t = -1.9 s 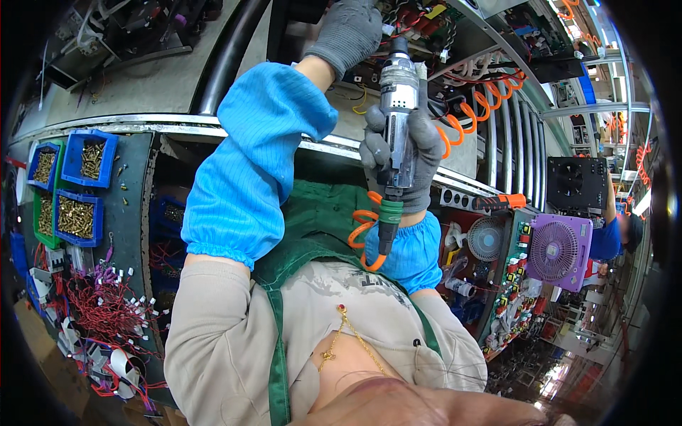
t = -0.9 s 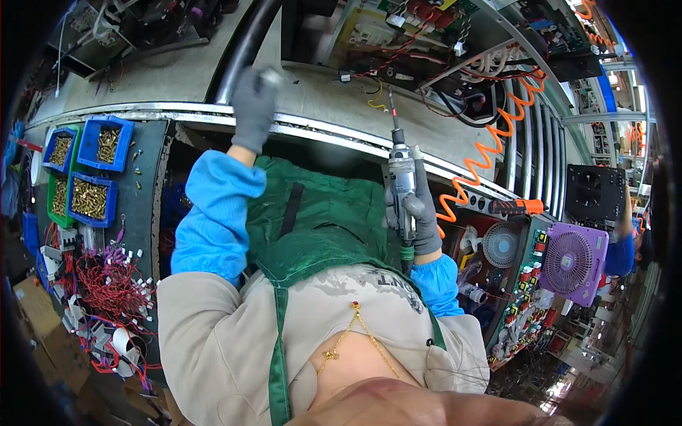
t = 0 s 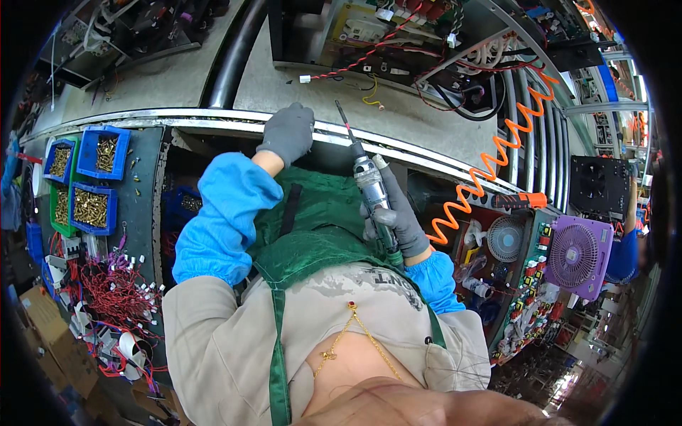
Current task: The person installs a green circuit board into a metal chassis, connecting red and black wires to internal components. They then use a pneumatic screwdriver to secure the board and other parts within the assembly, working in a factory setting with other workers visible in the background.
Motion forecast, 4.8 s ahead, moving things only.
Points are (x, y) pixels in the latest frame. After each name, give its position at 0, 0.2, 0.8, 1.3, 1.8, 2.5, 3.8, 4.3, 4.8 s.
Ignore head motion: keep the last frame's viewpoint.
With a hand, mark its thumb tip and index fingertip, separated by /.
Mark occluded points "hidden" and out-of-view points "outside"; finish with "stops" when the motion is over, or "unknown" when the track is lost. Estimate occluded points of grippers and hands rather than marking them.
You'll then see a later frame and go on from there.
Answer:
silver pneumatic screwdriver: (372, 190) (373, 190) (367, 194) (370, 198) (363, 201) (359, 185) (373, 188) (351, 201) (434, 174)
small brass screw: hidden hidden hidden hidden hidden hidden (325, 87) (283, 107) (423, 33)
left hand: (307, 124)/(305, 124) (303, 117)/(303, 116) (304, 127)/(304, 123) (304, 123)/(302, 121) (299, 119)/(304, 115) (304, 106)/(309, 98) (322, 83)/(334, 89) (278, 100)/(296, 104) outside
right hand: (380, 215)/(377, 161) (379, 216)/(377, 162) (370, 215)/(371, 163) (374, 222)/(373, 171) (366, 227)/(361, 176) (361, 201)/(357, 156) (385, 224)/(373, 156) (363, 239)/(348, 162) (450, 227)/(439, 140)

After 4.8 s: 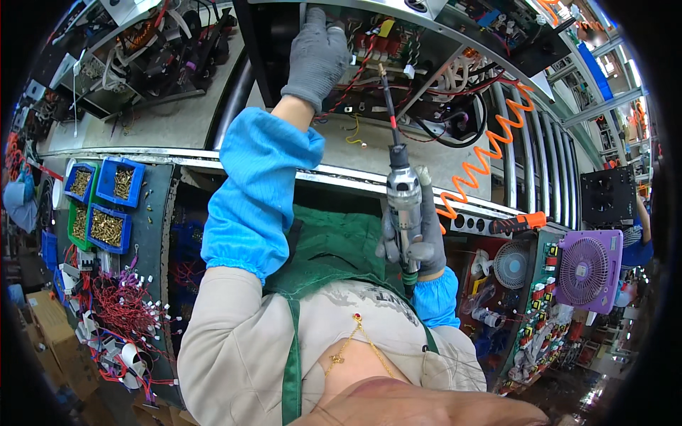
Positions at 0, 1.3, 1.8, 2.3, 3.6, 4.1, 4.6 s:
silver pneumatic screwdriver: (404, 202) (383, 192) (364, 181) (382, 170) (362, 150) (350, 149) (351, 147)
blue wire: hidden (323, 29) (316, 27) (323, 27) (335, 22) stops
small brass screw: (380, 68) (345, 78) (327, 69) (333, 59) hidden hidden hidden
left hand: (330, 31)/(320, 21) (318, 55)/(306, 49) (307, 52)/(307, 43) (316, 55)/(316, 41) (342, 74)/(340, 75) (344, 81)/(340, 80) (349, 82)/(343, 82)
right hand: (416, 251)/(413, 170) (395, 235)/(386, 164) (372, 214)/(375, 147) (411, 192)/(376, 150) (367, 162)/(384, 107) (355, 157)/(375, 104) (358, 149)/(376, 101)

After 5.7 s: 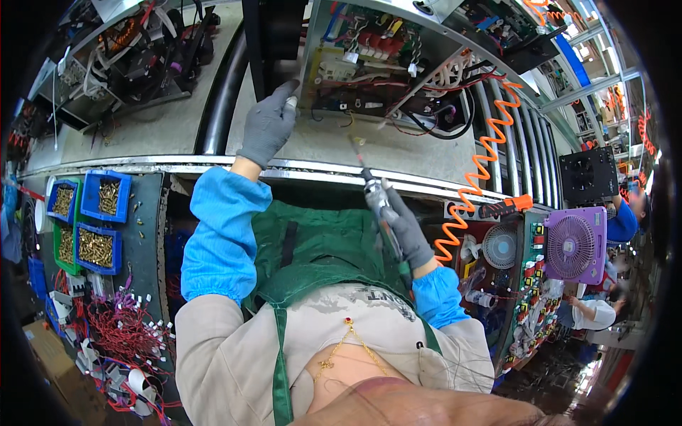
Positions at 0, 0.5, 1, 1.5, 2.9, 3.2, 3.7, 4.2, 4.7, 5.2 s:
silver pneumatic screwdriver: (379, 206) (389, 193) (377, 184) (368, 212) (359, 216) (361, 222) (359, 221) (357, 212) (355, 218) (355, 212)
left hand: (294, 103)/(295, 87) (101, 193)/(96, 185) (72, 229)/(71, 235) (57, 236)/(62, 235) (312, 130)/(317, 145) (316, 136)/(320, 151) (313, 134)/(318, 151) (307, 131)/(316, 151) (305, 129)/(311, 148) (309, 130)/(313, 144)
right hand: (385, 209)/(382, 184) (386, 191)/(391, 172) (373, 198)/(380, 177) (366, 218)/(371, 192) (360, 245)/(359, 191) (369, 249)/(357, 200) (364, 249)/(357, 197) (362, 242)/(357, 191) (358, 246)/(354, 193) (362, 242)/(353, 191)

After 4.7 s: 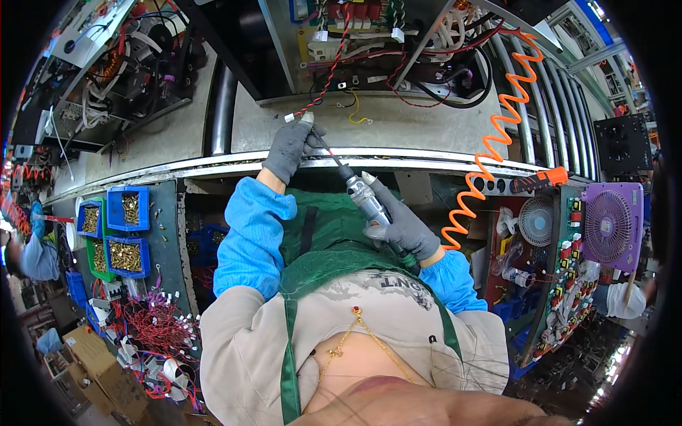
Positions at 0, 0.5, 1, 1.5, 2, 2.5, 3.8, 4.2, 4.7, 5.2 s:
silver pneumatic screwdriver: (368, 203) (367, 197) (367, 196) (365, 198) (365, 195) (373, 184) (366, 181) (365, 177) (363, 168) (363, 165)
small brass screw: (312, 130) (316, 126) (314, 125) (310, 131) (314, 129) (326, 111) (324, 112) (323, 100) hidden hidden
left hand: (309, 113)/(320, 132) (314, 114)/(320, 127) (307, 120)/(316, 124) (307, 121)/(313, 128) (308, 124)/(315, 130) (301, 116)/(302, 104) (307, 104)/(303, 98) (305, 109)/(305, 103) (308, 95)/(306, 86) (305, 89)/(306, 76)
right hand: (372, 234)/(367, 176) (374, 230)/(366, 174) (372, 228)/(366, 172) (372, 228)/(363, 175) (371, 226)/(363, 174) (378, 217)/(374, 164) (370, 211)/(365, 158) (369, 204)/(366, 151) (362, 190)/(363, 143) (360, 190)/(362, 139)

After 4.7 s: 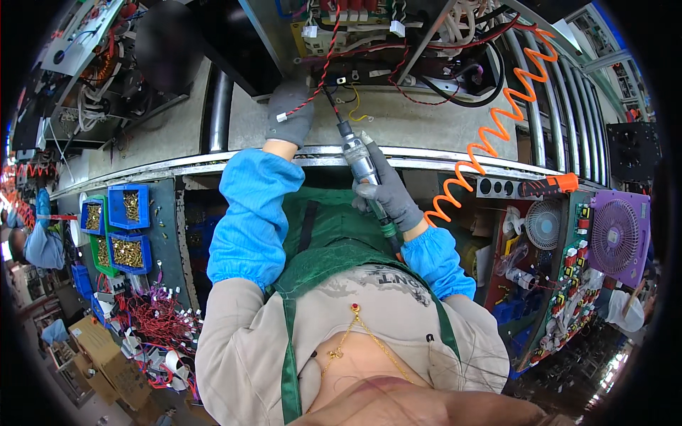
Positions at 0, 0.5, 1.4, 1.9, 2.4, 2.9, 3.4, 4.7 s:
silver pneumatic screwdriver: (362, 168) (362, 164) (356, 169) (357, 168) (345, 140) (335, 142) (336, 141) (347, 141)
left hand: (306, 90)/(305, 80) (304, 83)/(305, 69) (288, 72)/(289, 68) (294, 70)/(299, 68) (290, 47)/(298, 48) (316, 53)/(307, 50) (310, 45)/(305, 47) (322, 73)/(317, 64)
right hand: (360, 192)/(364, 140) (358, 191)/(363, 136) (351, 197)/(354, 140) (352, 194)/(355, 137) (336, 162)/(348, 110) (323, 161)/(345, 109) (324, 161)/(345, 111) (344, 151)/(356, 105)

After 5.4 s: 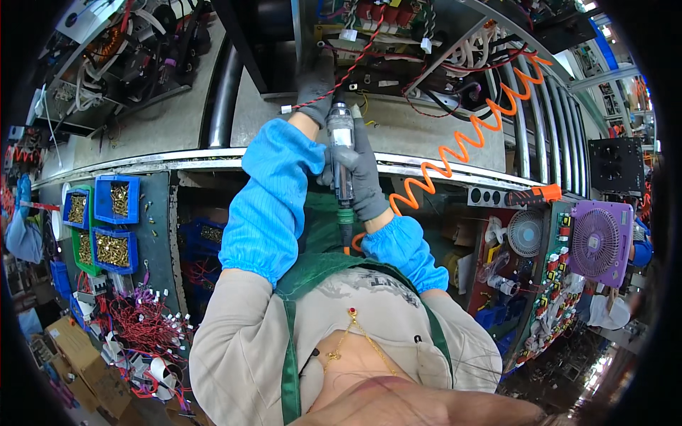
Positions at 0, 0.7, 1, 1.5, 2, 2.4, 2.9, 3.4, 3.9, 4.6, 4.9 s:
silver pneumatic screwdriver: (342, 146) (342, 146) (378, 186) (392, 192) (393, 198) (404, 196) (398, 193) (394, 174) (385, 164) (367, 150) (367, 146)
left hand: (329, 56)/(327, 49) (319, 98)/(316, 95) (335, 102)/(337, 109) (357, 87)/(358, 101) (360, 90)/(357, 100) (365, 108)/(353, 108) (353, 100)/(346, 95) (351, 83)/(348, 73) (345, 70)/(340, 66) (343, 56)/(332, 54) (348, 54)/(335, 56)
right hand: (335, 154)/(355, 110) (337, 158)/(356, 114) (375, 217)/(382, 157) (389, 223)/(397, 165) (390, 230)/(396, 169) (402, 225)/(408, 165) (395, 223)/(403, 166) (391, 200)/(398, 147) (381, 183)/(390, 132) (355, 165)/(377, 116) (359, 159)/(375, 115)

